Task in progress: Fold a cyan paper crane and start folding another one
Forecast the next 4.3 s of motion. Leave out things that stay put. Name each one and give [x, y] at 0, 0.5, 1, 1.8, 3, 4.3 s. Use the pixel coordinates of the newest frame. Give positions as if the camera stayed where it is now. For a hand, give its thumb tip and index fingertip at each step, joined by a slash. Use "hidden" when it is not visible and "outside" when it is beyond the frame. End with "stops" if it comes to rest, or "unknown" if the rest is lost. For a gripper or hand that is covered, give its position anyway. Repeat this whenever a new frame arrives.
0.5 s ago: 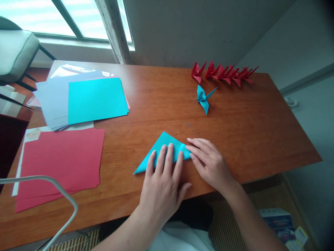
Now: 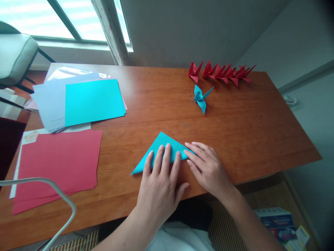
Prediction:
cyan paper folded into a triangle: [162, 151] [162, 151] [161, 153] [160, 156] [155, 161] [150, 163]
right hand: [191, 162]/[183, 152] [164, 142]/[157, 140] [153, 146]/[155, 151] [151, 150]/[151, 156] [149, 154]/[152, 156] [151, 155]/[150, 159]

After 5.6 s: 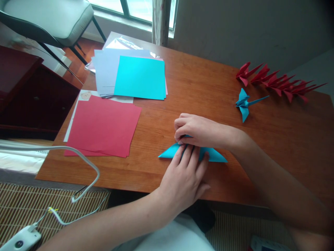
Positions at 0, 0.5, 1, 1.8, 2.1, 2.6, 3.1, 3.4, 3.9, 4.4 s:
cyan paper folded into a triangle: [192, 149] [192, 149] [193, 146] [179, 150] [178, 150] [192, 151] [192, 151] [192, 151] [192, 149] [193, 145]
right hand: [178, 139]/[183, 145] [177, 139]/[183, 145] [200, 121]/[195, 123] [178, 140]/[180, 145] [179, 141]/[180, 145] [178, 140]/[181, 146] [178, 139]/[181, 147] [178, 139]/[181, 147] [182, 140]/[181, 143] [199, 131]/[196, 131]

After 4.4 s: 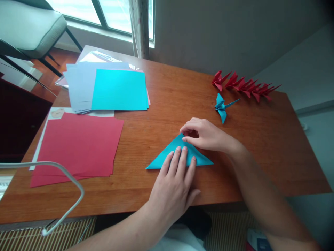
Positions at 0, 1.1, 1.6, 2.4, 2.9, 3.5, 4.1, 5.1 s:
right hand: [185, 138]/[182, 138] [180, 137]/[182, 139] [171, 146]/[170, 149] [183, 140]/[179, 140] [183, 137]/[181, 139] stops

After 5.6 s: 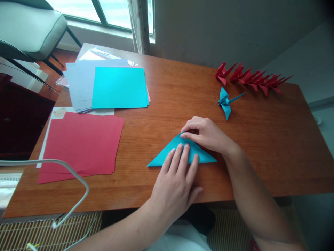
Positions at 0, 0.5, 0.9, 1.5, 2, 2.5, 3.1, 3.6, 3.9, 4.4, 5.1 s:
cyan paper folded into a triangle: [182, 151] [182, 151] [181, 149] [189, 148] [186, 146] [184, 144] [186, 147] [190, 156] stops
left hand: [203, 186]/[198, 156] [202, 186]/[198, 155] [200, 184]/[198, 155] [172, 150]/[162, 127] [172, 142]/[166, 145] [168, 141]/[164, 143] [169, 143]/[167, 144] [169, 144]/[165, 145] [170, 145]/[167, 147] [171, 147]/[168, 148] [169, 145]/[164, 145]
right hand: [181, 135]/[182, 137] [183, 136]/[184, 139] [201, 150]/[197, 150] [206, 150]/[206, 152] [202, 154]/[202, 157] [204, 149]/[203, 150] [199, 151]/[197, 150] [199, 144]/[201, 145] [200, 145]/[202, 144] [202, 147]/[203, 148] [202, 146]/[203, 150]

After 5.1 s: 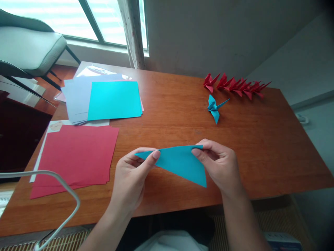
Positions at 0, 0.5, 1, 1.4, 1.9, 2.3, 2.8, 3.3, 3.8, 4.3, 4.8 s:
left hand: [160, 151]/[157, 152] [161, 151]/[158, 151] [162, 152]/[158, 152] [160, 153]/[157, 153] [160, 152]/[157, 152] [160, 152]/[156, 153] [160, 152]/[157, 153] [154, 151]/[156, 149] [150, 150]/[155, 151] stops

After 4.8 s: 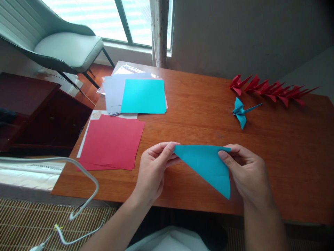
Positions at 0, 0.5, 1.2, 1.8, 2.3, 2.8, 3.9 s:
cyan paper folded into a triangle: [207, 164] [206, 162] [203, 162] [202, 159] [210, 197] [205, 194] [200, 162]
left hand: [175, 144]/[179, 146] [185, 149]/[183, 149] [188, 150]/[185, 152] [188, 159]/[190, 158] unknown
right hand: [218, 153]/[220, 153] [216, 151]/[218, 155] [215, 152]/[216, 157] [222, 160]/[224, 158] [254, 208]/[239, 204] [241, 200]/[231, 199] [212, 152]/[212, 155]

